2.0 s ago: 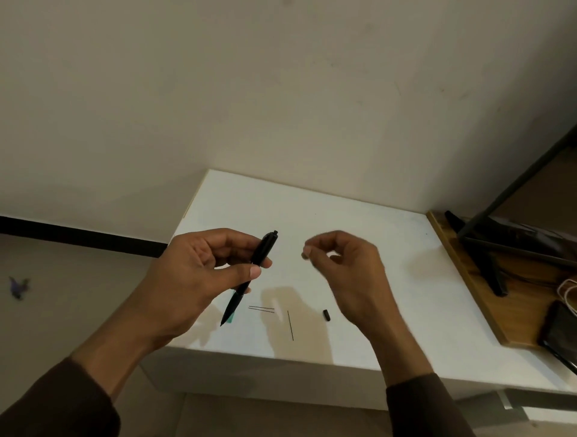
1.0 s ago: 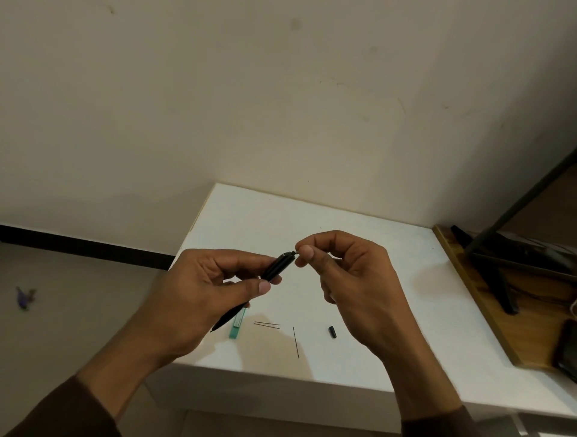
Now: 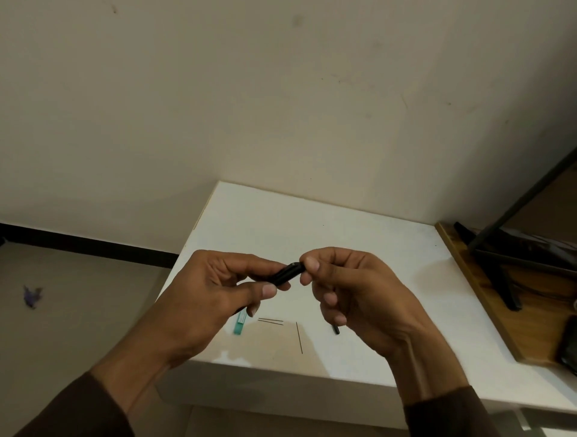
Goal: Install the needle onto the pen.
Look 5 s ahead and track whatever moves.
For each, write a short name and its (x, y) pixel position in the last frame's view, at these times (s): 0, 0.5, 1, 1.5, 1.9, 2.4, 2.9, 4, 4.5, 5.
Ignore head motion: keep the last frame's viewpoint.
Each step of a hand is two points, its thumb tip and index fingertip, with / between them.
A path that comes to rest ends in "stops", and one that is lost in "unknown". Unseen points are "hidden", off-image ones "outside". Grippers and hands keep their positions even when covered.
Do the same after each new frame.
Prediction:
black mechanical pencil: (263, 287) (263, 293) (252, 287) (252, 284) (258, 284) (260, 284) (260, 283) (273, 274) (355, 245) (383, 257)
small eraser plug: (297, 261) (292, 253) (288, 246) (289, 244) (295, 245) (298, 250) hidden hidden hidden hidden
small black pencil cap: (335, 330) (335, 330) (325, 289) (314, 249) (314, 234) (304, 244) (296, 250) (305, 247) (399, 207) (442, 233)
left hand: (270, 288)/(289, 269) (274, 289)/(291, 268) (260, 280)/(273, 260) (261, 276)/(275, 255) (266, 274)/(281, 252) (267, 277)/(282, 256) (266, 278)/(283, 258) (274, 275)/(285, 255) (243, 247)/(252, 249) (242, 255)/(257, 261)
right hand: (301, 271)/(300, 274) (307, 265)/(294, 272) (330, 326)/(335, 330) (316, 252)/(316, 256) (317, 240)/(310, 233) (313, 242)/(305, 234) (304, 248)/(294, 243) (308, 237)/(282, 242) (400, 199)/(366, 226) (437, 226)/(406, 261)

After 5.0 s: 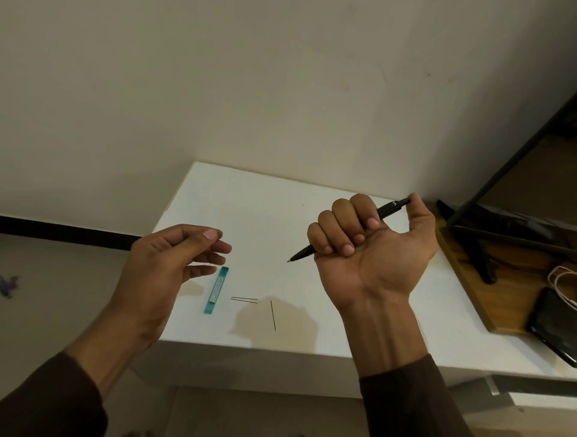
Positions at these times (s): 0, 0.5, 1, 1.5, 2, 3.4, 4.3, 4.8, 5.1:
black mechanical pencil: (349, 230) (354, 232) (357, 233) (361, 232) (361, 232) (362, 232) (361, 232) (356, 232) (345, 234)
small black pencil cap: (406, 201) (411, 202) (415, 204) (420, 203) (422, 203) (424, 204) (420, 203) (413, 202) (401, 200)
left hand: (207, 233)/(223, 238) (211, 238)/(226, 245) (210, 238)/(226, 245) (209, 241)/(226, 249) (211, 241)/(227, 247) (212, 242)/(229, 248) (245, 270)/(263, 272) (265, 293)/(280, 294) (268, 297)/(286, 292)
right hand: (404, 196)/(371, 233) (411, 196)/(381, 236) (415, 198)/(383, 237) (420, 196)/(385, 236) (422, 197)/(385, 237) (424, 198)/(388, 236) (424, 197)/(384, 237) (415, 195)/(379, 236) (402, 194)/(368, 238)

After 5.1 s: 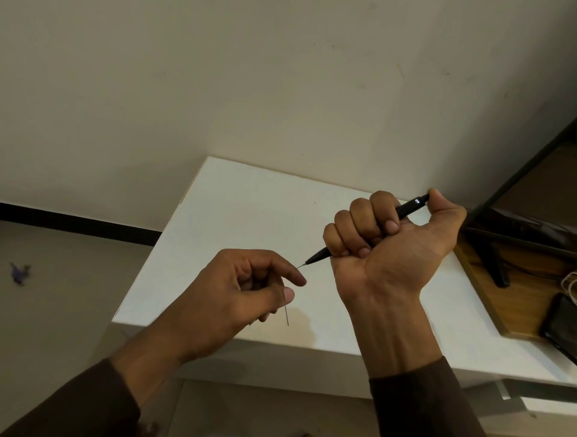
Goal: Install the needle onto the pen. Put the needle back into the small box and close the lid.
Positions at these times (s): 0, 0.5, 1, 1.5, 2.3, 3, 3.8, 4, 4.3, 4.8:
black mechanical pencil: (367, 230) (363, 231) (348, 229) (319, 263) (305, 293) (295, 297) stops
small black pencil cap: (426, 197) (422, 198) (402, 195) (329, 220) (308, 253) stops
pair of thin pencil leads: (261, 295) (261, 295) (261, 295) (261, 295) (261, 295) (251, 294) (249, 280) (248, 279) (240, 278) (240, 281)
left hand: (288, 290)/(306, 286) (290, 292)/(306, 287) (281, 290)/(301, 282) (241, 266)/(255, 263) (241, 272)/(245, 272) (231, 262)/(233, 267) (249, 266)/(253, 274) (249, 266)/(254, 277) (239, 261)/(238, 272) (240, 262)/(241, 272)
right hand: (425, 191)/(390, 234) (422, 189)/(387, 236) (412, 190)/(359, 224) (319, 237)/(315, 241) (301, 261)/(303, 262) (259, 290)/(265, 293) (253, 283)/(262, 285) (249, 281)/(258, 285) (289, 292)/(289, 290) (280, 319)/(278, 291)

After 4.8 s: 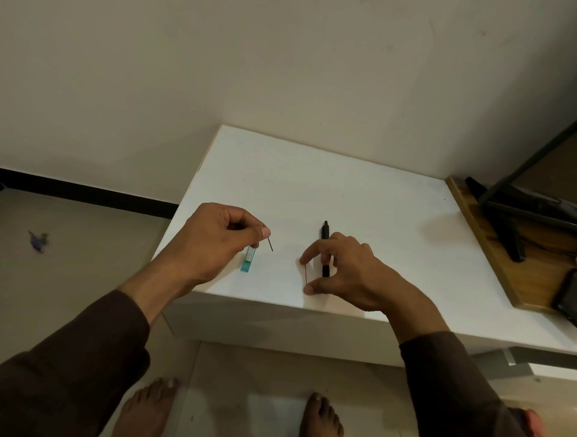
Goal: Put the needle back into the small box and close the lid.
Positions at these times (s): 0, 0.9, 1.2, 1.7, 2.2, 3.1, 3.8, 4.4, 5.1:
teal translucent lead case: (249, 257) (249, 257) (249, 257) (249, 257) (249, 257) (249, 257) (249, 257) (266, 233) (318, 201)
small teal case lid: (261, 231) (261, 231) (261, 231) (261, 231) (261, 231) (261, 231) (261, 231) (270, 226) (305, 192)
pair of thin pencil leads: (270, 243) (271, 244) (296, 265) (313, 272) (307, 258) (295, 231) (292, 218) (310, 218) (340, 176)
single thin pencil lead: (306, 277) (306, 277) (306, 277) (311, 275) (306, 261) (297, 233) (291, 219) (310, 219) (340, 177)
left hand: (263, 228)/(264, 237) (266, 229)/(266, 241) (293, 250)/(293, 260) (306, 263)/(309, 270) (304, 262)/(307, 270) (287, 222)/(288, 228) (275, 201)/(278, 211) (264, 233)/(255, 241) (316, 212)/(313, 217)
right hand: (301, 285)/(299, 258) (302, 286)/(308, 258) (299, 285)/(308, 258) (302, 284)/(310, 256) (313, 272)/(309, 267) (296, 224)/(306, 218) (291, 220)/(289, 232) (307, 217)/(303, 224) (324, 187)/(326, 190)

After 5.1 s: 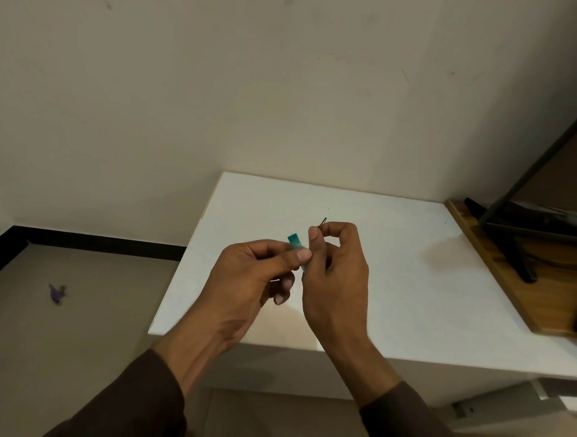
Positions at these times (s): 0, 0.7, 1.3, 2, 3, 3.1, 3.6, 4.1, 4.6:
teal translucent lead case: (300, 251) (304, 257) (296, 268) (294, 276) (288, 270) (286, 269) (279, 272) (284, 275) (279, 270)
small teal case lid: (294, 239) hidden hidden hidden hidden hidden (273, 245) (275, 250) (275, 243)
pair of thin pencil leads: (322, 223) (326, 225) (321, 220) (306, 230) hidden hidden hidden hidden hidden
single thin pencil lead: (323, 223) (327, 225) (322, 220) (309, 231) hidden hidden hidden hidden hidden
left hand: (306, 257)/(306, 259) (291, 248)/(294, 257) (289, 253)/(292, 259) (290, 262)/(293, 266) (281, 255)/(287, 258) (279, 253)/(285, 257) (266, 234)/(276, 235) (270, 239)/(277, 241) (279, 252)/(283, 257)
right hand: (314, 230)/(315, 234) (319, 230)/(323, 235) (316, 224)/(314, 232) (307, 230)/(297, 230) (291, 262)/(286, 249) (290, 263)/(283, 250) (282, 265)/(278, 258) (285, 264)/(279, 258) (286, 265)/(290, 262)

